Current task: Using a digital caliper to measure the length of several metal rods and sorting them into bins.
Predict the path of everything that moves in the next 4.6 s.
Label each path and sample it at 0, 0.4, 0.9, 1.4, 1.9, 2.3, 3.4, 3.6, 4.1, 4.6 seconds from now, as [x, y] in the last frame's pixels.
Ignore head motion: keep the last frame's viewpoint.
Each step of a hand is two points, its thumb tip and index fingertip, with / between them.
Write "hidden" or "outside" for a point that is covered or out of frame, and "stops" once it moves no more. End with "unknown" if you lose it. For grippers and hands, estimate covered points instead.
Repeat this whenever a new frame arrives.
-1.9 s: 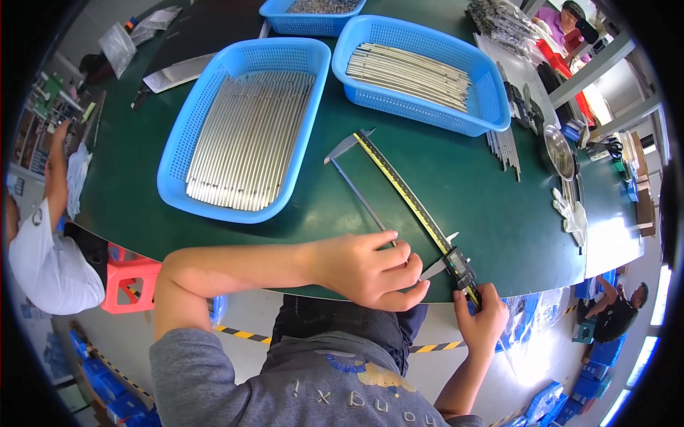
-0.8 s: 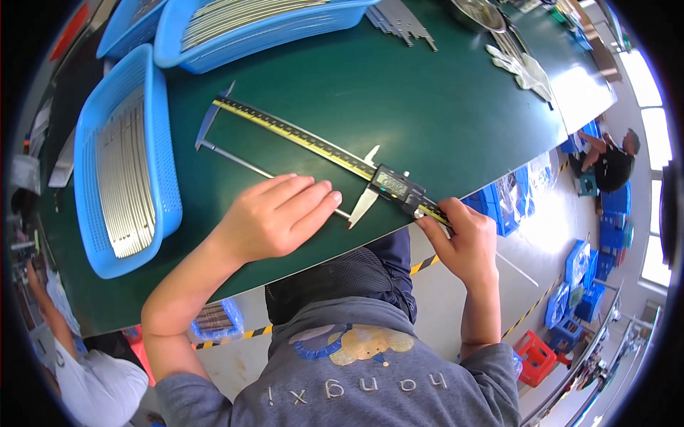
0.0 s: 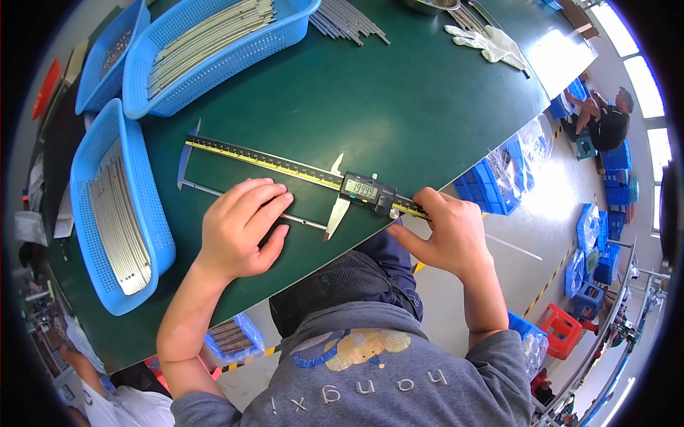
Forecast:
digital caliper: [305, 173] [302, 168] [312, 155] [310, 150] [308, 150] stops
thin metal rod: [251, 203] [239, 214] [203, 51] [163, 55] stops
thin metal rod: hidden hidden hidden hidden [153, 203] [89, 205] [250, 198] [256, 197] stops
left hand: [280, 224]/[288, 199] [271, 217]/[275, 201] [231, 42]/[230, 43] [131, 147]/[132, 150] [126, 147]/[126, 149] [68, 162]/[57, 137] [324, 229]/[328, 211] [322, 226]/[325, 211] stops
right hand: [393, 230]/[422, 214] [393, 210]/[425, 204] [403, 201]/[429, 193] [407, 197]/[434, 187] [404, 198]/[433, 190] [402, 197]/[431, 191] [405, 200]/[432, 191] [406, 206]/[431, 197] stops

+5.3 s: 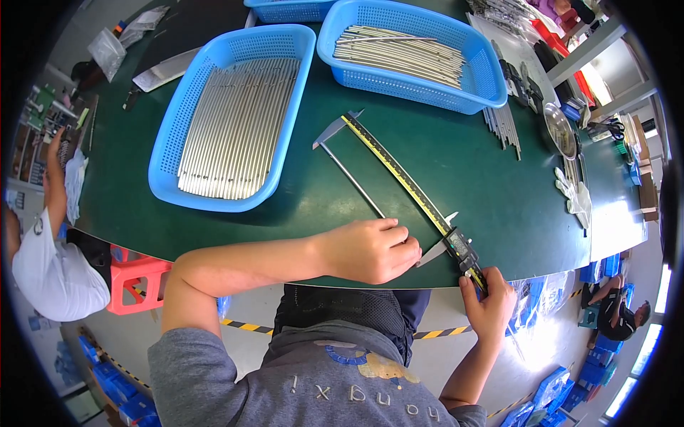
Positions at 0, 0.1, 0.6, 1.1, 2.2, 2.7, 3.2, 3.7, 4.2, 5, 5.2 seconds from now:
digital caliper: [413, 192] [413, 192] [414, 196] [409, 203] [402, 199] [402, 202] [406, 193] [412, 192] [407, 180] [419, 207] [420, 209]
thin metal rod: [368, 200] [368, 199] [367, 198] [364, 200] [426, 33] [385, 43] hidden hidden hidden hidden hidden
thin metal rod: hidden hidden hidden hidden hidden hidden hidden [259, 132] [356, 173] [373, 210] [373, 212]
left hand: [401, 258]/[411, 249] [400, 258]/[412, 249] [392, 247]/[406, 243] [387, 245]/[402, 241] [457, 45]/[461, 42] [370, 42]/[376, 43] [306, 30]/[306, 32] [272, 76]/[271, 72] [410, 230]/[437, 222] [403, 277]/[414, 270] [402, 279]/[414, 272]
right hand: [461, 278]/[480, 284] [462, 279]/[480, 285] [461, 283]/[477, 284] [454, 282]/[471, 291] [443, 271]/[466, 281] [442, 274]/[466, 281] [455, 273]/[477, 279] [459, 273]/[481, 279] [460, 273]/[481, 274] [454, 300]/[473, 290] [455, 301]/[474, 292]

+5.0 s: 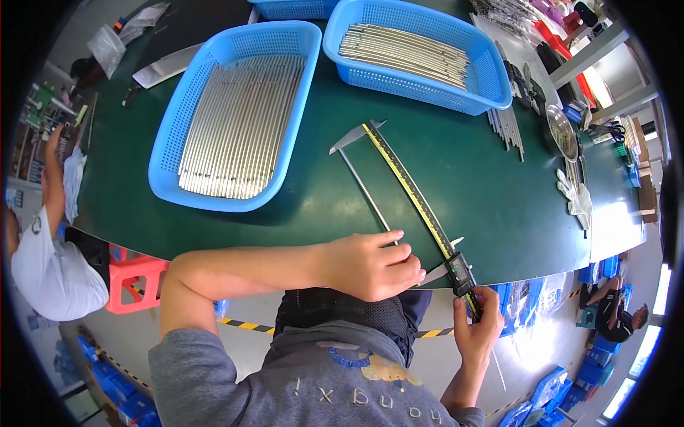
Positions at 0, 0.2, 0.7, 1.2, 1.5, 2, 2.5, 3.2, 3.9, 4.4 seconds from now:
digital caliper: [422, 208] [423, 210] [420, 215] [420, 219] [412, 220] [417, 219] [421, 205] [422, 197] [433, 200] [428, 195]
thin metal rod: [376, 211] [377, 213] [374, 212] [374, 212] [372, 213] [373, 212] [439, 87] hidden hidden hidden
thin metal rod: hidden hidden hidden hidden hidden hidden hidden hidden [302, 67] [382, 205]
left hand: [407, 279]/[418, 272] [405, 281]/[418, 274] [395, 269]/[412, 265] [391, 266]/[409, 263] [380, 258]/[407, 249] [374, 245]/[397, 239] [444, 103]/[464, 100] [301, 41]/[298, 43] [370, 107]/[388, 88] [420, 284]/[435, 276]
right hand: [456, 301]/[476, 292] [457, 302]/[476, 293] [453, 304]/[470, 295] [450, 306]/[469, 301] [445, 304]/[461, 302] [442, 299]/[465, 294] [455, 278]/[474, 281] [467, 277]/[486, 277] stops

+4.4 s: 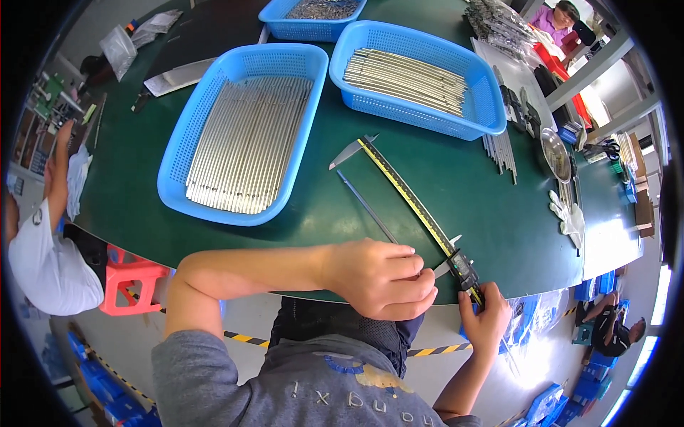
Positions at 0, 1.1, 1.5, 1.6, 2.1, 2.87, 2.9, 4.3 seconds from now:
digital caliper: [423, 215] [413, 229] [413, 226] [415, 225] [413, 234] [414, 221] [414, 221] [414, 206]
thin metal rod: [379, 223] [373, 226] [373, 226] [376, 226] [375, 228] [438, 92] [429, 79] hidden
left hand: [414, 298]/[428, 291] [392, 276]/[408, 272] [396, 275]/[401, 273] [394, 274]/[403, 271] [376, 255]/[404, 240] [442, 114]/[457, 112] [442, 96]/[452, 94] [419, 250]/[464, 265]
right hand: [460, 293]/[479, 298] [451, 312]/[464, 311] [452, 310]/[466, 311] [450, 309]/[465, 310] [438, 316]/[460, 311] [449, 298]/[468, 304] [450, 297]/[469, 303] [459, 295]/[478, 300]

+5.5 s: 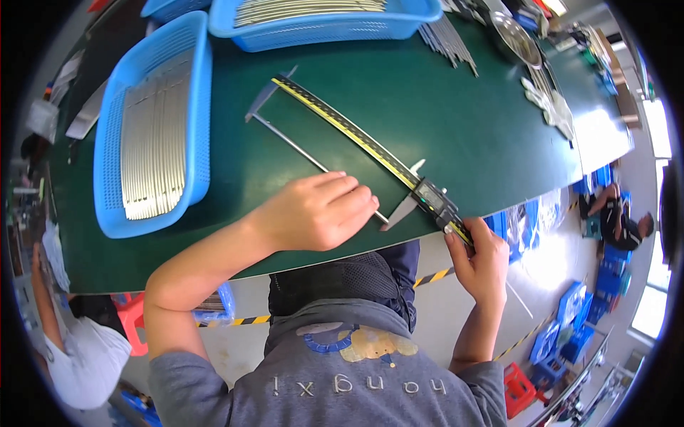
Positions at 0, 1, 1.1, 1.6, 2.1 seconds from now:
digital caliper: [376, 151] [369, 157] [371, 157] [370, 161] [347, 117]
thin metal rod: [321, 167] [319, 172] [321, 172] [316, 172] [516, 155]
left hand: [356, 213]/[368, 204] [354, 208]/[361, 203] [352, 209]/[361, 203] [333, 194]/[350, 185] [507, 189]/[523, 188]
right hand: [448, 234]/[463, 230] [440, 239]/[460, 240] [437, 240]/[459, 242] [430, 239]/[456, 241] [419, 201]/[439, 200]

